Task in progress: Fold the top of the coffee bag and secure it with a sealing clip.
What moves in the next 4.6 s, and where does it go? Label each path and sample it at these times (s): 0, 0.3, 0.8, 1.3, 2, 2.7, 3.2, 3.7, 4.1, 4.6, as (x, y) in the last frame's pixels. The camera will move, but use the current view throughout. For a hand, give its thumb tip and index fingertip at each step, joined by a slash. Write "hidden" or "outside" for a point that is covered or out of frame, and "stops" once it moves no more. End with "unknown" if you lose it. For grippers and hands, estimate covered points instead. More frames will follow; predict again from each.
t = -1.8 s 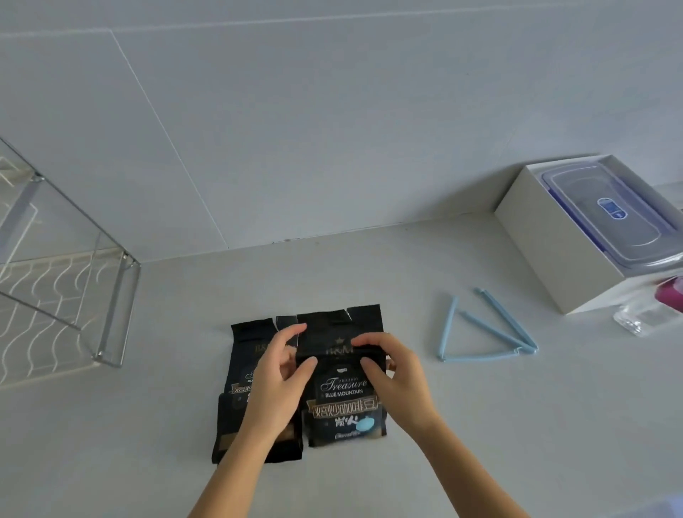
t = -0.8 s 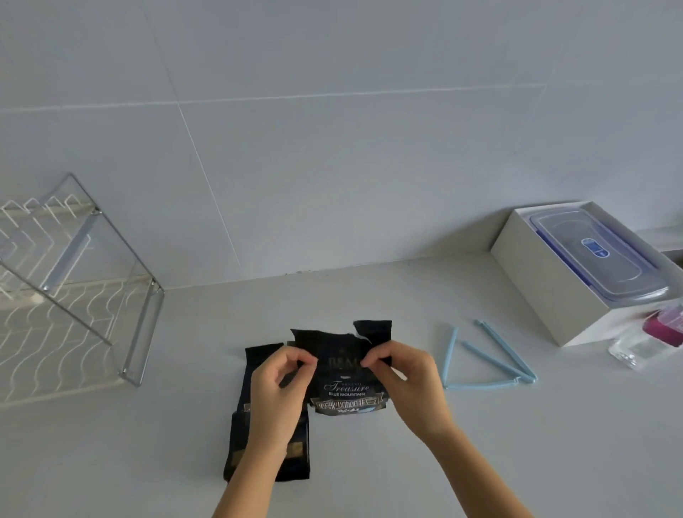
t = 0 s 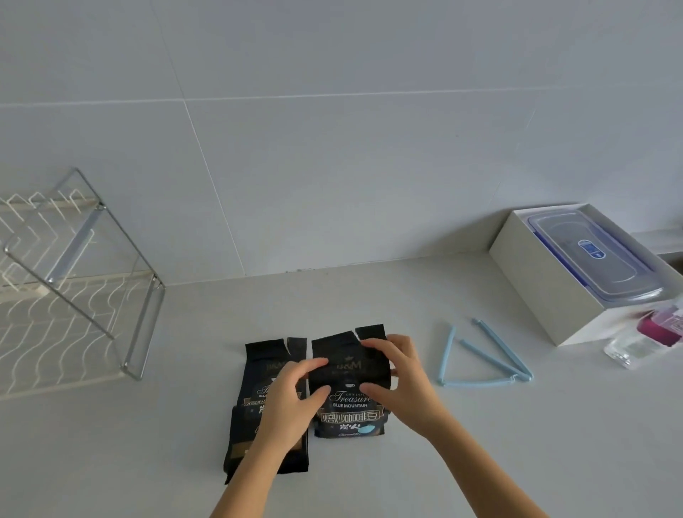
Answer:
black coffee bag: (350, 385) (351, 410) (352, 410) (352, 411) (351, 405) (348, 408) (349, 403) (349, 404) (349, 404) (350, 412)
light blue sealing clip: (457, 368) (457, 368) (457, 368) (457, 368) (457, 368) (457, 368) (457, 368) (432, 392) (403, 351) (346, 388)
left hand: (329, 386)/(326, 359) (335, 391)/(328, 393) (346, 401)/(346, 391) (348, 397)/(340, 388) (346, 395)/(341, 379) (340, 391)/(336, 380) (342, 389)/(338, 381) (343, 390)/(339, 380) (343, 390)/(339, 378) (342, 398)/(338, 382)
right hand: (361, 385)/(360, 346) (367, 399)/(364, 387) (361, 400)/(360, 383) (355, 394)/(358, 384) (375, 373)/(361, 381) (368, 387)/(379, 392) (425, 393)/(426, 384) (437, 425)/(435, 416) (422, 386)/(416, 378) (382, 390)/(366, 357)

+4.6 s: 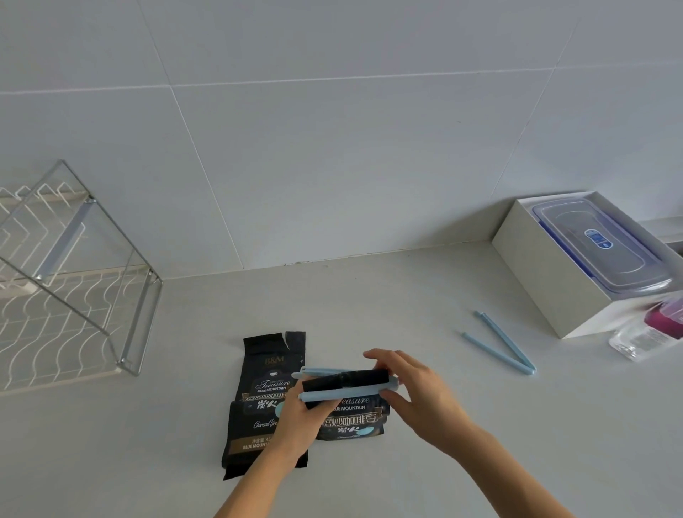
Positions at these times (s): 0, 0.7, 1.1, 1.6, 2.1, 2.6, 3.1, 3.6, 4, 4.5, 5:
black coffee bag: (350, 408) (344, 423) (367, 402) (375, 410) (369, 409) (371, 411) (357, 414) (360, 413) (353, 415) (349, 419) (353, 421)
light blue sealing clip: (345, 387) (313, 394) (336, 391) (340, 408) (336, 405) (341, 408) (342, 411) (344, 412) (343, 408) (353, 411) (359, 415)
left hand: (342, 395)/(338, 378) (321, 398)/(329, 400) (312, 393)/(306, 383) (308, 420)/(323, 408) (295, 412)/(298, 418) (289, 409)/(283, 438) (296, 414)/(298, 418) (294, 418)/(292, 433) (295, 404)/(300, 426) (309, 409)/(308, 435) (316, 408)/(308, 423)
right hand: (382, 387)/(365, 354) (320, 390)/(307, 376) (298, 388)/(283, 375) (300, 405)/(294, 401) (292, 403)/(293, 391) (296, 407)/(305, 396) (294, 414)/(300, 399) (291, 415)/(301, 405) (291, 413)/(298, 399) (310, 408)/(318, 408) (313, 409)/(321, 409)

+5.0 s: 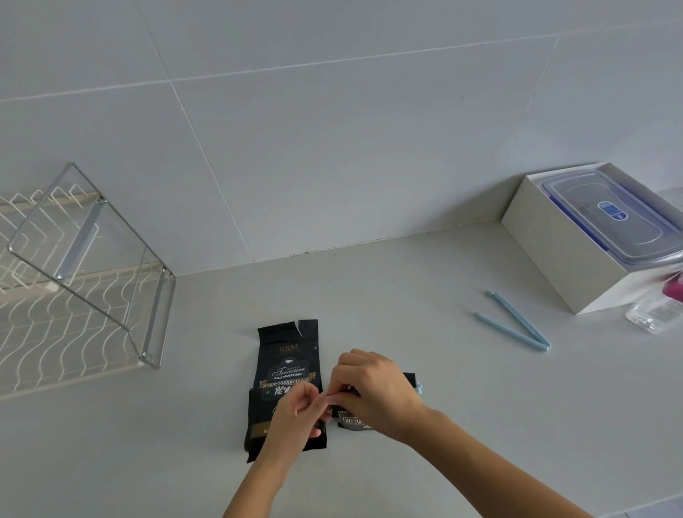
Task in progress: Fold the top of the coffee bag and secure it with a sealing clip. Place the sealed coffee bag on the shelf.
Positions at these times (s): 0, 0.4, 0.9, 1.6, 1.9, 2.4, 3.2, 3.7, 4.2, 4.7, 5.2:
black coffee bag: (368, 402) (376, 407) (370, 400) (391, 398) (393, 398) (394, 406) (384, 414) (370, 413) (374, 417) (375, 423) (374, 372)
light blue sealing clip: (374, 393) (383, 399) (365, 388) (373, 391) (372, 391) (374, 401) (358, 409) (363, 393) (367, 397) (373, 392) (376, 343)
left hand: (331, 391)/(324, 406) (339, 397)/(340, 388) (329, 384)/(330, 371) (416, 385)/(405, 371) (412, 378)/(405, 375) (414, 385)/(405, 387) (401, 387)/(392, 389) (365, 386)/(361, 383) (365, 385)/(365, 386) (368, 378)/(372, 372) (353, 379)/(348, 352)
right hand: (328, 392)/(336, 391) (336, 399)/(349, 398) (358, 364)/(359, 364) (417, 363)/(415, 392) (417, 363)/(413, 370) (419, 366)/(408, 370) (400, 365)/(380, 379) (389, 368)/(387, 357) (377, 379)/(378, 384) (380, 370)/(382, 377) (403, 361)/(403, 347)

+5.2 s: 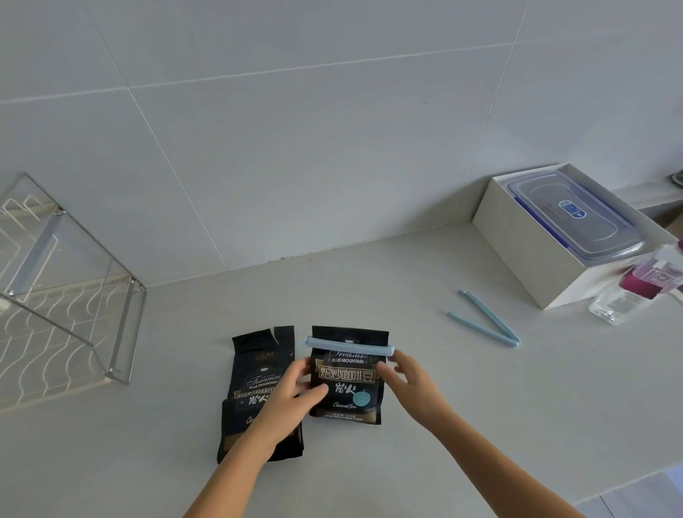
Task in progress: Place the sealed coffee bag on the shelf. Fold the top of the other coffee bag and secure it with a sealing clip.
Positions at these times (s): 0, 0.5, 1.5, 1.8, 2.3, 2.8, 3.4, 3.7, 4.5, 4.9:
black coffee bag: (349, 376) (335, 344) outside outside outside stops
black coffee bag: (259, 392) (259, 392) (259, 392) (259, 392) (259, 392) (259, 392) (259, 392) (251, 401) (254, 338) (282, 358)
light blue sealing clip: (350, 347) (336, 306) outside outside outside outside stops
left hand: (327, 384)/(323, 357) (303, 358)/(292, 322) outside outside outside outside (105, 337)/(76, 286) (226, 389)/(217, 361) (235, 330)/(240, 323) (257, 338)/(270, 344)
right hand: (378, 364)/(378, 350) (355, 330)/(359, 321) outside outside outside outside (119, 328)/(125, 287) (257, 358)/(276, 340) (269, 316)/(259, 312) (309, 334)/(314, 344)

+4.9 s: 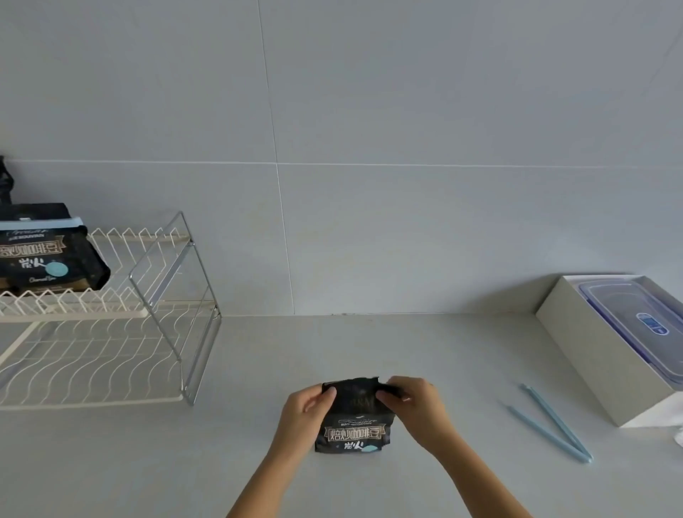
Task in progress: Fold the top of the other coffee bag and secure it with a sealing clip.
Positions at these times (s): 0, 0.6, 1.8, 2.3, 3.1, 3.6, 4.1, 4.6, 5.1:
black coffee bag: (354, 415) (366, 428) (364, 432) (362, 426) (380, 435) (377, 437) (371, 440) (354, 442) (366, 439)
light blue sealing clip: (554, 427) (554, 427) (554, 427) (554, 427) (464, 410) (397, 417) (374, 435) (344, 438) (369, 430)
left hand: (335, 390)/(344, 398) (338, 407)/(343, 426) (349, 425)/(347, 420) (345, 420)/(341, 422) (365, 426)/(358, 428) (366, 431)/(362, 429) (368, 441)/(366, 427) (363, 441)/(359, 442) (350, 446)/(350, 454)
right hand: (380, 397)/(386, 408) (388, 419)/(391, 426) (374, 421)/(373, 428) (531, 449)/(537, 428) (466, 441)/(461, 434) (430, 430)/(422, 428) (396, 434)/(380, 413) (345, 433)/(342, 421) (333, 428)/(329, 424)

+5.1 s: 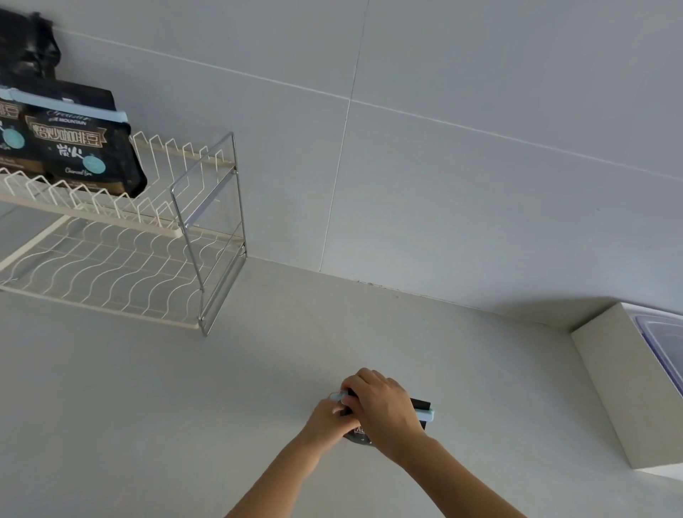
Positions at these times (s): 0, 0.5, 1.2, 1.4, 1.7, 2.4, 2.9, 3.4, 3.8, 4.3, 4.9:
black coffee bag: (384, 419) (383, 420) (384, 423) (387, 424) (386, 415) (384, 444) (382, 446) (398, 444) (392, 439) (391, 455) (365, 423)
light blue sealing clip: (382, 407) (385, 406) (395, 412) (398, 414) (402, 415) (400, 438) (391, 452) (411, 452) (404, 443) (398, 450) (371, 411)
left hand: (359, 417)/(358, 425) (344, 394)/(322, 407) (351, 383)/(341, 415) (356, 389)/(350, 422) (359, 395)/(351, 416) (358, 419)/(347, 439) (351, 429)/(339, 448) (424, 451)/(426, 442) (415, 448)/(416, 446) (413, 450)/(409, 448) (350, 439)/(333, 411)
right hand: (347, 396)/(343, 390) (344, 387)/(344, 384) (347, 398)/(352, 390) (351, 403)/(361, 399) (358, 403)/(370, 406) (349, 427)/(364, 429) (359, 440)/(360, 446) (435, 439)/(423, 449) (428, 429)/(416, 438) (420, 430)/(410, 434) (382, 452)/(392, 422)

